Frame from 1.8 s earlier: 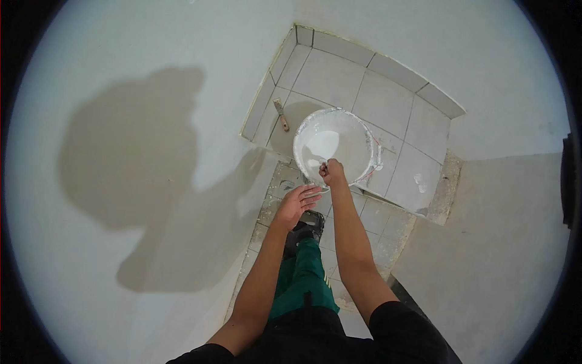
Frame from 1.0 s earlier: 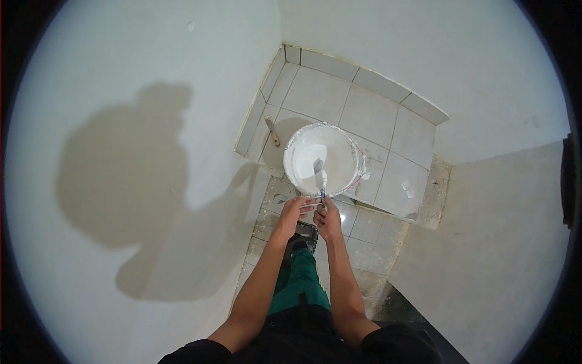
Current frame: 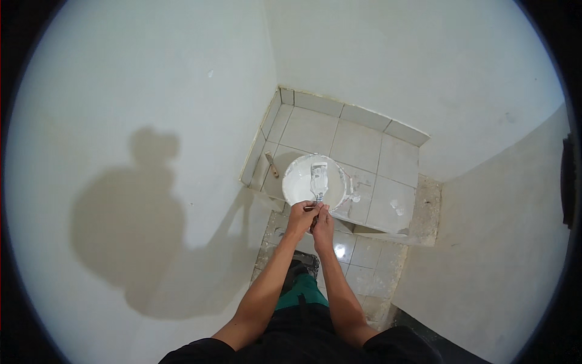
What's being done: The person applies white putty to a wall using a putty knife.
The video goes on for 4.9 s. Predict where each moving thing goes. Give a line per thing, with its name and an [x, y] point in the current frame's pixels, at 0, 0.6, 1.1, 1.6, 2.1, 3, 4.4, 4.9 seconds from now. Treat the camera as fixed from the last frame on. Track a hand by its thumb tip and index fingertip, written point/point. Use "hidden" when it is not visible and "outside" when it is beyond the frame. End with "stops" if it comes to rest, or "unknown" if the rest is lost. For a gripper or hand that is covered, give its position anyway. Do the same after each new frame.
white-coated paintbrush with blue handle: [318, 191] [323, 182] [324, 173] [292, 164] [140, 243] hidden hidden hidden
left hand: [318, 202]/[319, 206] [324, 195]/[325, 199] [325, 187]/[329, 192] [291, 188]/[295, 188] [164, 282]/[163, 274] unknown
right hand: [327, 205]/[312, 215] [335, 199]/[320, 210] [337, 195]/[319, 207] [305, 196]/[289, 207] [178, 264]/[179, 271] unknown

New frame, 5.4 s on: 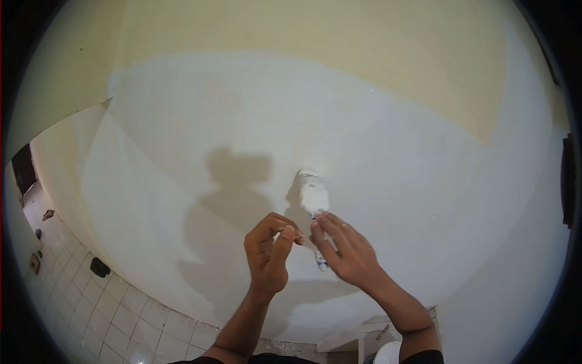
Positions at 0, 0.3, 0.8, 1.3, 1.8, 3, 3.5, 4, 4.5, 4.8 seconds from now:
white-coated paintbrush with blue handle: [316, 208] [342, 156] [309, 206] [336, 133] [323, 181] [324, 208] [353, 165] [278, 221] [305, 138] [253, 218]
left hand: [288, 228]/[296, 237] [300, 231]/[302, 240] [289, 235]/[293, 245] [295, 231]/[298, 245] [280, 234]/[285, 247] [301, 229]/[304, 243] [307, 233]/[309, 245] [270, 233]/[276, 248] [250, 232]/[257, 248] [223, 242]/[233, 256]
right hand: [326, 240]/[321, 223] [341, 195]/[339, 177] [323, 234]/[314, 213] [343, 175]/[333, 151] [338, 210]/[327, 183] [325, 240]/[321, 227] [355, 190]/[354, 168] [288, 245]/[282, 231] [311, 174]/[303, 157] [262, 236]/[253, 225]

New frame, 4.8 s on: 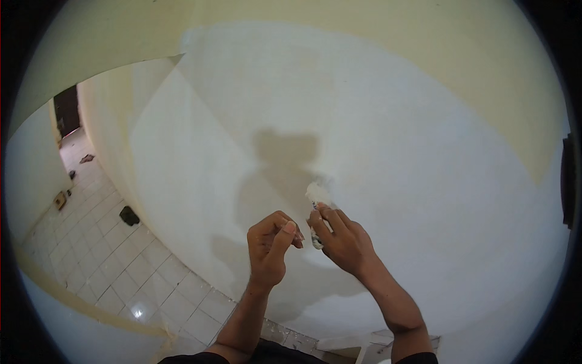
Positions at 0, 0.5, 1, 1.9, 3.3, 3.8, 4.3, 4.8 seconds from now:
white-coated paintbrush with blue handle: [318, 204] [337, 149] [326, 204] [315, 190] [341, 212] [373, 127] [364, 153] [408, 232]
left hand: [288, 223]/[293, 239] [270, 224]/[277, 241] [300, 230]/[305, 245] [287, 226]/[289, 239] [329, 226]/[331, 240] [336, 199]/[338, 216] [298, 220]/[303, 236] [342, 241]/[340, 253]
right hand: [323, 224]/[317, 211] [334, 184]/[332, 168] [332, 228]/[328, 210] [313, 218]/[317, 203] [348, 246]/[340, 228] [372, 170]/[372, 149] [359, 185]/[361, 164] [413, 259]/[417, 248]

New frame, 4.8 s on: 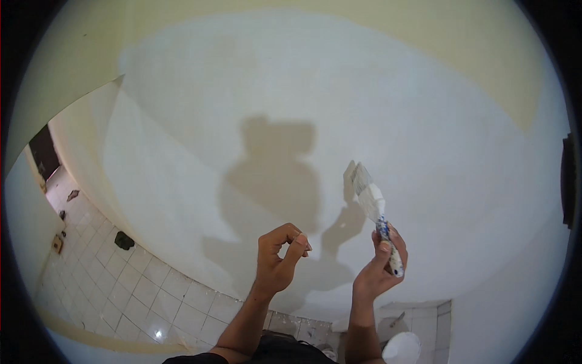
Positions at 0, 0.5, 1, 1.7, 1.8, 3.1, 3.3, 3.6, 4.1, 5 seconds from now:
white-coated paintbrush with blue handle: [377, 214] [413, 290] [402, 346] [383, 353] [382, 354] [424, 350] [434, 344] [445, 334] [443, 289] [340, 186]
left hand: [301, 236]/[303, 249] [407, 289]/[403, 291] [391, 346]/[385, 348] [392, 348]/[385, 352] [392, 348]/[386, 353] [415, 347]/[410, 351] [427, 347]/[422, 353] [438, 338]/[434, 340] [440, 300]/[436, 299] [342, 212]/[344, 213]
right hand: [387, 244]/[391, 230] [413, 307]/[409, 301] [399, 352]/[396, 352] [381, 356]/[380, 356] [381, 356]/[380, 356] [415, 358]/[413, 352] [425, 352]/[420, 347] [440, 345]/[430, 339] [438, 306]/[423, 305] [332, 235]/[344, 213]

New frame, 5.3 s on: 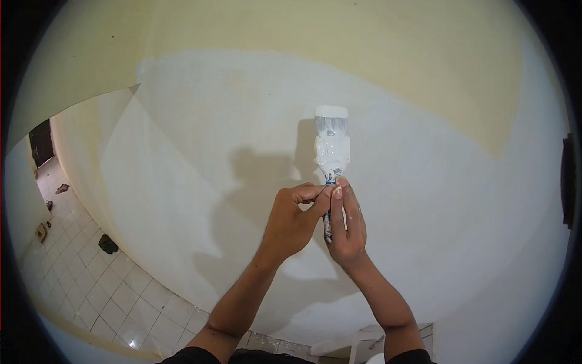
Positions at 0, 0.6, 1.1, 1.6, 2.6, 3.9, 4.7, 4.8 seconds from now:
white-coated paintbrush with blue handle: [332, 170] [371, 159] [322, 182] [344, 148] [331, 146] [408, 140] [347, 168] [334, 181]
left hand: [331, 193]/[335, 196] [340, 196]/[352, 201] [298, 227]/[308, 237] [291, 232]/[297, 246] [280, 233]/[287, 247] [334, 223]/[334, 240] [330, 234]/[332, 250] [325, 233]/[328, 250]
right hand: [330, 204]/[337, 186] [363, 192]/[368, 174] [326, 215]/[325, 195] [349, 172]/[347, 146] [337, 188]/[330, 163] [402, 171]/[408, 149] [356, 201]/[355, 180] [345, 212]/[341, 189]

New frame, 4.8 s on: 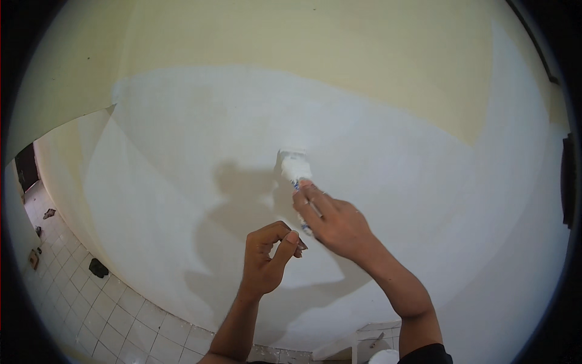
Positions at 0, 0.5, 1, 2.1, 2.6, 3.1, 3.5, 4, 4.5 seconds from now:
white-coated paintbrush with blue handle: [298, 182] [265, 193] [238, 212] [244, 122] [211, 204] [217, 150] [207, 191] [203, 143] [193, 173]
left hand: [293, 233]/[299, 249] [252, 236]/[261, 252] [220, 243]/[231, 255] [208, 234]/[220, 249] [179, 227]/[191, 241] [180, 216]/[193, 230] [176, 223]/[189, 238] [175, 223]/[188, 239] unknown
right hand: [313, 211]/[305, 189] [276, 222]/[270, 199] [248, 233]/[244, 220] [252, 149]/[247, 131] [221, 221]/[217, 212] [225, 183]/[218, 169] [212, 199]/[211, 191] [214, 167]/[205, 153] [195, 193]/[197, 183]

